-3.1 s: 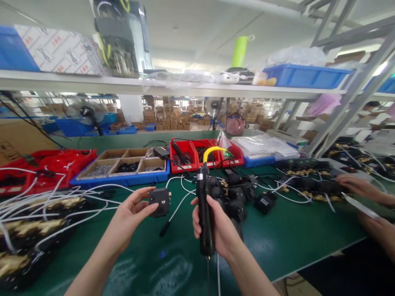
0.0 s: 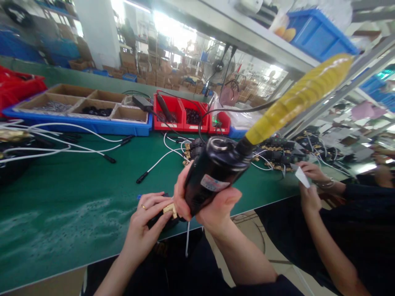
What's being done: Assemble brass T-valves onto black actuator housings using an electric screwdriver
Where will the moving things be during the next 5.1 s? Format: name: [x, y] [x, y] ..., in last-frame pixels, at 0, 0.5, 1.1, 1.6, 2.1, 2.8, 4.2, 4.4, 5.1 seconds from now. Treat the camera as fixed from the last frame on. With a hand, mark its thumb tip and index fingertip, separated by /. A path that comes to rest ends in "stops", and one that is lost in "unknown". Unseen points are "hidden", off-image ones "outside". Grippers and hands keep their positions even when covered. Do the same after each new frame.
black electric screwdriver: [212, 175] [238, 176] [218, 181] [220, 181] [230, 177] [237, 161] [194, 167] [203, 172] [285, 188]
actuator body with brass T-valve and white cable: [165, 215] [172, 214] [167, 216] [169, 214] [167, 209] [162, 200] hidden [163, 206] [167, 205]
black actuator housing cover: [167, 224] [172, 225] [166, 225] [167, 223] [165, 219] [165, 211] hidden [164, 220] [169, 215]
left hand: [169, 211]/[176, 204] [173, 208]/[182, 198] [167, 223]/[176, 210] [169, 225]/[177, 205] [167, 218]/[171, 196] [164, 195]/[160, 186] unknown
right hand: [239, 194]/[183, 198] [301, 191]/[192, 185] [245, 193]/[178, 192] [247, 206]/[186, 193] [281, 192]/[199, 178] [272, 160]/[204, 165] [218, 175]/[165, 184] [228, 182]/[173, 184] [392, 218]/[250, 182]

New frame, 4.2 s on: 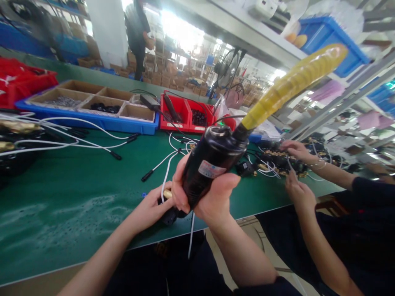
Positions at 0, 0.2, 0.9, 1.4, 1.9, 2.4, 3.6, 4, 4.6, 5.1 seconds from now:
black electric screwdriver: [206, 166] [216, 171] [309, 191] [300, 182] [246, 166] [230, 168] [206, 126] [149, 150] [157, 155] [157, 155]
actuator body with brass T-valve and white cable: hidden [168, 206] [183, 209] [194, 206] [195, 197] [185, 199] [184, 201] [181, 201] [149, 172] [139, 178]
black actuator housing cover: hidden [168, 218] [173, 214] [177, 210] hidden hidden [176, 220] [176, 219] [153, 191] [140, 194]
right hand: [237, 174]/[176, 181] [250, 181]/[185, 182] unknown

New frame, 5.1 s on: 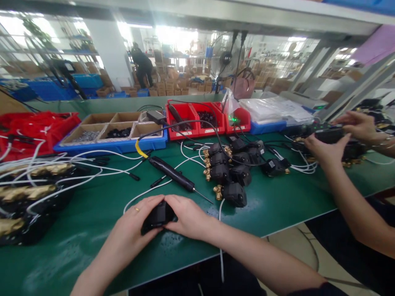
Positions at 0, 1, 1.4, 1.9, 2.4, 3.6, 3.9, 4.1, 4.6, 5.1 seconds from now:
actuator body with brass T-valve and white cable: [150, 220] [156, 208] [152, 210] [149, 203] [161, 197] [158, 260] stops
black actuator housing cover: [163, 214] [180, 206] [181, 205] [180, 203] [182, 199] [179, 144] [166, 116] [170, 104] [180, 88] [175, 98]
left hand: [160, 224]/[161, 200] [157, 218]/[153, 199] [158, 220]/[152, 200] [159, 219]/[152, 201] [160, 221]/[161, 205] unknown
right hand: [163, 226]/[160, 204] [173, 219]/[173, 199] [174, 220]/[174, 198] [176, 219]/[173, 194] [176, 219]/[179, 189] [156, 186]/[172, 116] unknown

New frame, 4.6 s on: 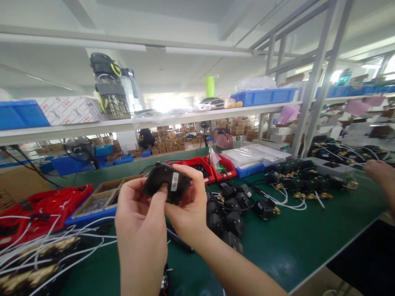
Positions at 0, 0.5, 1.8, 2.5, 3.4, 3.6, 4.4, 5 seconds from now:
black actuator housing cover: [167, 183] [166, 184] [159, 185] [169, 179] [171, 180] [167, 182] [157, 187] [151, 192]
right hand: [150, 203]/[174, 169] [154, 203]/[176, 172] [143, 211]/[165, 163] [154, 200]/[186, 159] [150, 199]/[187, 163] [148, 204]/[183, 167] [152, 214]/[171, 168] [155, 217]/[151, 175]

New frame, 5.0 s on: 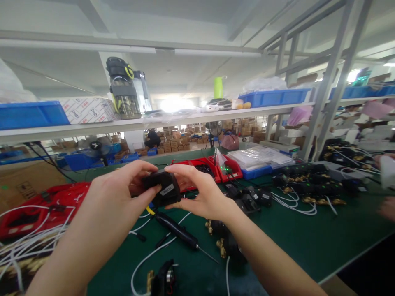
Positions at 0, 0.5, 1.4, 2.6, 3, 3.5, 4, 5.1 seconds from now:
actuator body with brass T-valve and white cable: [162, 280] [162, 280] [162, 280] [165, 283] [163, 286] [163, 282] [163, 284] outside
black actuator housing cover: [162, 188] [168, 189] [170, 186] [194, 263] [193, 274] [199, 278] [199, 287] [168, 283]
left hand: [163, 185]/[159, 179] [161, 185]/[161, 179] [160, 185]/[148, 174] [164, 294]/[169, 260] [170, 291]/[163, 269] [174, 285]/[164, 266] [172, 289]/[163, 268] outside/[164, 276]
right hand: [166, 211]/[163, 172] [169, 220]/[172, 171] [165, 215]/[179, 169] [194, 285]/[195, 242] [195, 293]/[189, 255] outside/[196, 260] outside/[189, 268] outside/[167, 267]

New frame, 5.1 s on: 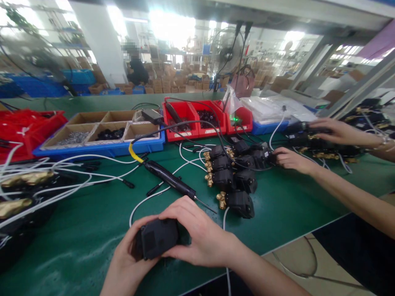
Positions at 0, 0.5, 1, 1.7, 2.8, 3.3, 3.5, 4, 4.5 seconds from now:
actuator body with brass T-valve and white cable: [141, 244] [141, 242] [142, 241] [143, 240] [155, 230] [155, 233] [155, 233] [156, 237] [130, 239]
black actuator housing cover: [159, 238] [163, 236] [163, 236] [164, 234] [174, 221] [173, 225] [173, 224] [172, 227] [153, 236]
left hand: [168, 245]/[154, 222] [168, 244]/[154, 222] [168, 244]/[154, 222] [167, 243]/[156, 222] [173, 234]/[166, 215] [175, 239]/[170, 218] [173, 237]/[170, 217] [171, 239]/[169, 219] [156, 243]/[144, 220]
right hand: [159, 260]/[157, 224] [162, 258]/[161, 223] [162, 258]/[162, 223] [162, 252]/[162, 222] [180, 237]/[172, 206] [177, 244]/[169, 211] [177, 245]/[170, 211] [176, 248]/[171, 213] [153, 254]/[149, 221]

